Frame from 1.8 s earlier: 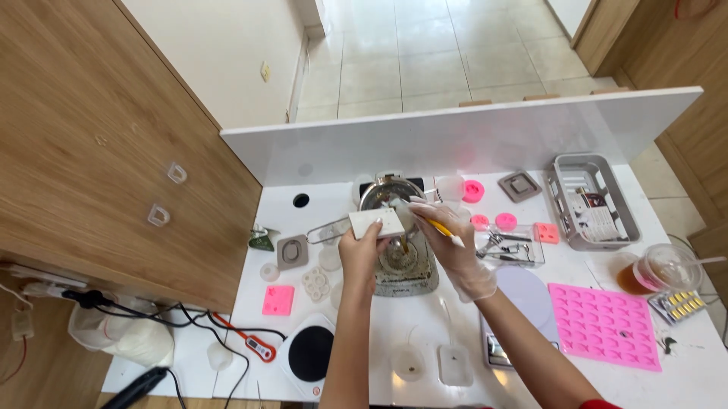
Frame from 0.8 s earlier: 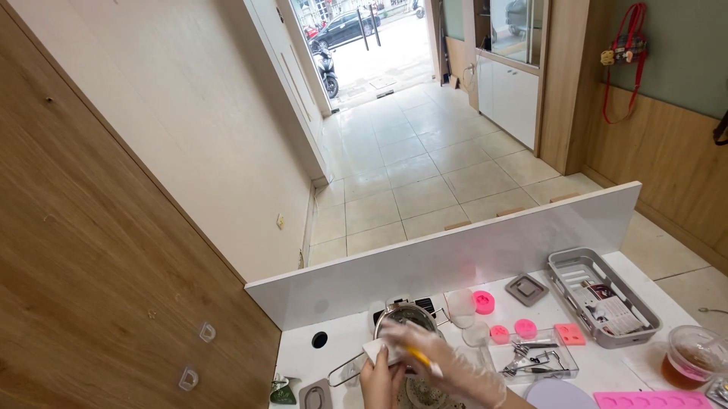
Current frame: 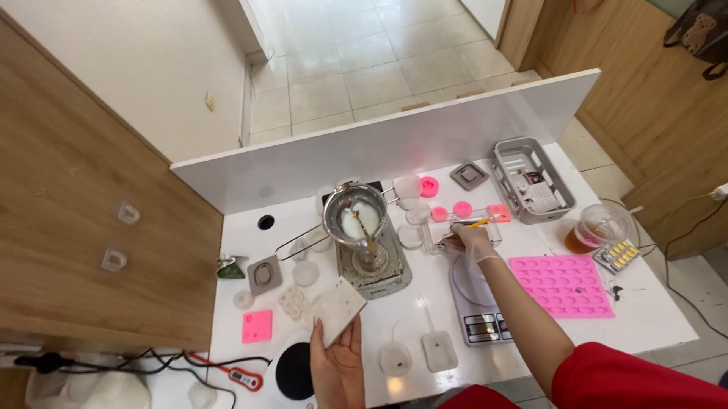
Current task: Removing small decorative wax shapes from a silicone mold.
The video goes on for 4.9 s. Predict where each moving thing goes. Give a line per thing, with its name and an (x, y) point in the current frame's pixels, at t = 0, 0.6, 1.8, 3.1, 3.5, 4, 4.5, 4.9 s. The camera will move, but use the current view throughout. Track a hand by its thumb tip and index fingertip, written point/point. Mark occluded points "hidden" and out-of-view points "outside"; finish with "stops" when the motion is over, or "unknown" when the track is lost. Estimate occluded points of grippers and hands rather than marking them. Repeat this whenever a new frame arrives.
pale grey rectangular silicone mold: (337, 310) (312, 368) outside outside outside (321, 398) outside outside
small white wax shape: hidden hidden hidden (330, 390) (336, 359) (364, 318) (372, 333) (382, 322)
left hand: (317, 324)/(339, 305) (295, 402)/(306, 367) outside outside/(291, 402) outside/(296, 387) (315, 401)/(300, 380) outside/(303, 393) outside
right hand: (454, 227)/(452, 232) (465, 241)/(458, 239) outside/(326, 388) (341, 396)/(331, 382) (338, 355)/(340, 347) (376, 313)/(365, 315) (395, 323)/(388, 345) (401, 321)/(389, 323)

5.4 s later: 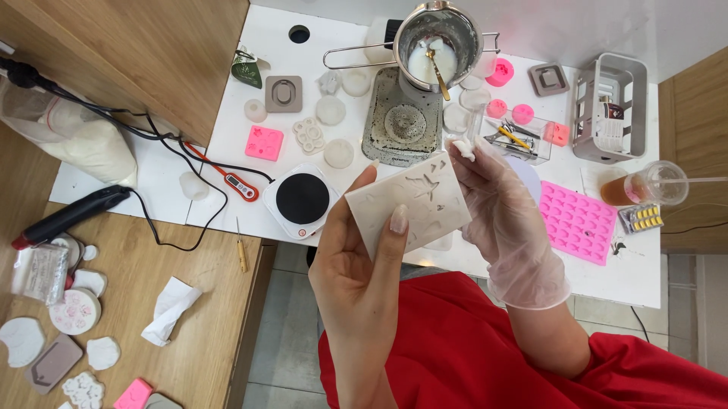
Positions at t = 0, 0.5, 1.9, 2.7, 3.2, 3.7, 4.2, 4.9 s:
pale grey rectangular silicone mold: (409, 206) (393, 200) (413, 174) (467, 171) (468, 170) (458, 171) (467, 176) (393, 190)
small white wax shape: (463, 149) (468, 146) (537, 198) (507, 198) (522, 193) stops
left hand: (402, 222)/(375, 173) (377, 225)/(356, 170) (394, 186)/(392, 157) (460, 165)/(445, 156) (463, 162)/(445, 154) (452, 166)/(438, 156) (452, 172)/(440, 164) (386, 225)/(377, 185)
right hand: (482, 156)/(463, 148) (492, 150)/(464, 145) (544, 190)/(539, 192) (506, 202)/(510, 198) (522, 204)/(525, 193) (541, 198)/(543, 188) (536, 160)/(505, 144) (451, 174)/(435, 160)

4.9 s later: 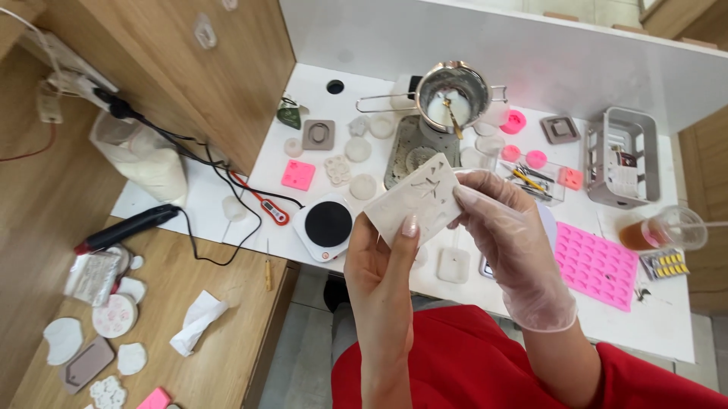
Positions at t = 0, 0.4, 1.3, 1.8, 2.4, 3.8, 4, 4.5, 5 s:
pale grey rectangular silicone mold: (416, 203) (423, 215) (401, 229) (413, 241) (406, 243) (391, 229) (395, 229) (394, 226) (400, 216)
left hand: (410, 226)/(403, 198) (404, 227)/(406, 208) (388, 222)/(400, 230) (405, 221)/(413, 231) (393, 217)/(408, 232) (376, 203)/(393, 225) (381, 200)/(396, 224) (380, 199)/(395, 223) (381, 205)/(390, 213)
right hand: (465, 193)/(452, 183) (439, 188)/(437, 174) (411, 242)/(418, 214) (423, 241)/(427, 211) (409, 226)/(409, 210) (387, 216)/(386, 195) (391, 203)/(393, 190) (393, 200)/(400, 192) (463, 152)/(448, 144)

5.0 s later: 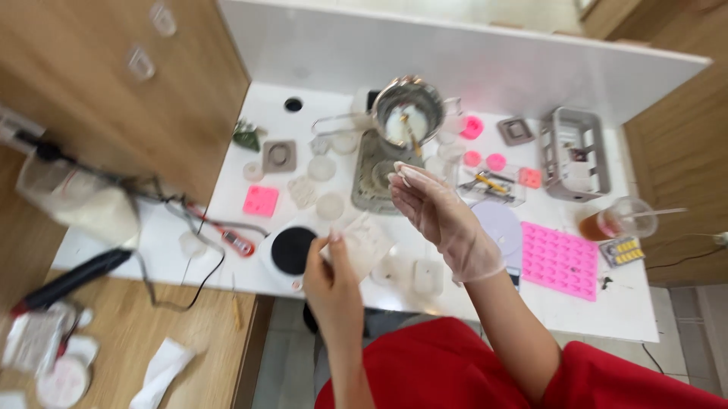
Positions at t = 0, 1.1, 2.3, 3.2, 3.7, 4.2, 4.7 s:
pale grey rectangular silicone mold: (358, 247) (364, 247) (383, 240) (388, 245) (376, 250) (359, 251) (362, 258)
left hand: (337, 239)/(349, 244) (335, 238)/(353, 242) (364, 262)/(367, 235) (371, 253)/(382, 240) (380, 251)/(395, 238) (371, 251)/(370, 255) (378, 263)/(379, 257)
right hand: (413, 174)/(399, 166) (441, 150)/(428, 154) (416, 235)/(403, 202) (430, 207)/(416, 212) (420, 224)/(411, 231) (408, 251)/(419, 228) (405, 274)/(429, 232)

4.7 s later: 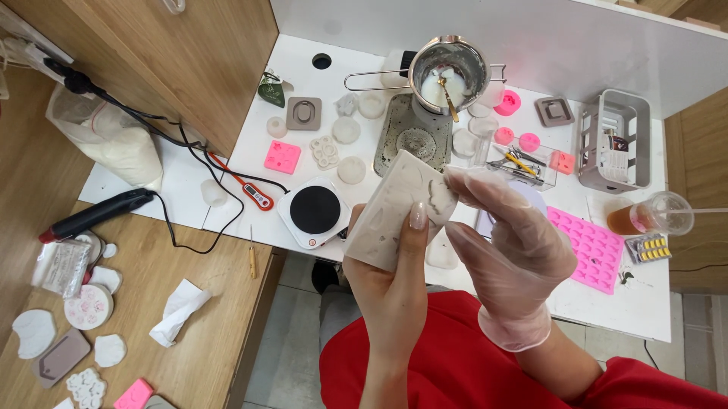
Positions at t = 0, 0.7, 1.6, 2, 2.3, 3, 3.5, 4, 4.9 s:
pale grey rectangular silicone mold: (400, 210) (410, 235) (417, 244) (421, 244) (417, 238) (419, 234) (417, 232) (398, 204) (415, 225)
left hand: (418, 215)/(418, 211) (440, 238)/(427, 222) (447, 243)/(430, 230) (450, 240)/(433, 231) (444, 236)/(429, 225) (445, 232)/(433, 221) (441, 232)/(425, 218) (400, 222)/(396, 191) (374, 214)/(390, 205)
right hand: (442, 232)/(477, 189) (446, 239)/(475, 187) (441, 238)/(479, 195) (444, 238)/(487, 201) (439, 225)/(484, 193) (445, 217)/(483, 190) (436, 218)/(480, 189) (412, 225)/(444, 172) (425, 204)/(423, 169)

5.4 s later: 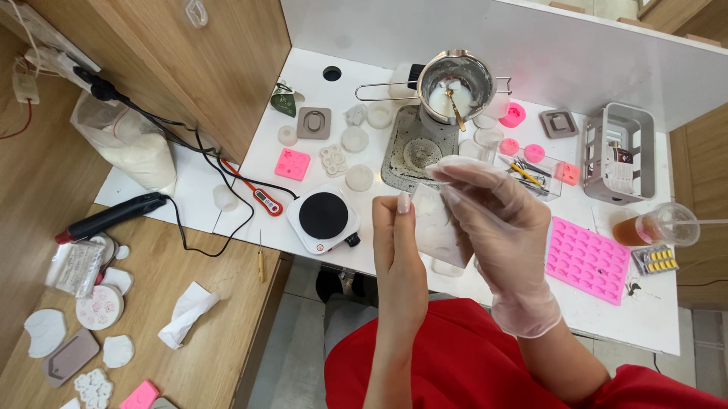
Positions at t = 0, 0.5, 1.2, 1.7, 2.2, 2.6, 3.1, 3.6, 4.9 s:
pale grey rectangular silicone mold: (439, 225) (442, 223) (453, 240) (458, 242) (458, 242) (457, 238) (447, 231) (455, 234) (429, 240)
small white wax shape: hidden hidden hidden hidden (462, 210) (454, 204) (445, 195) (455, 193) (554, 210)
left hand: (401, 205)/(417, 219) (411, 211)/(425, 228) (424, 214)/(432, 237) (438, 219)/(443, 240) (438, 222)/(445, 240) (425, 216)/(432, 238) (411, 207)/(419, 234) (411, 203)/(424, 229) (397, 208)/(407, 203)
right hand: (448, 196)/(450, 170) (456, 202)/(456, 181) (436, 235)/(444, 197) (445, 237)/(454, 199) (458, 226)/(462, 195) (463, 208)/(463, 199) (458, 190)/(447, 187) (465, 182)/(454, 187) (556, 206)/(550, 209)

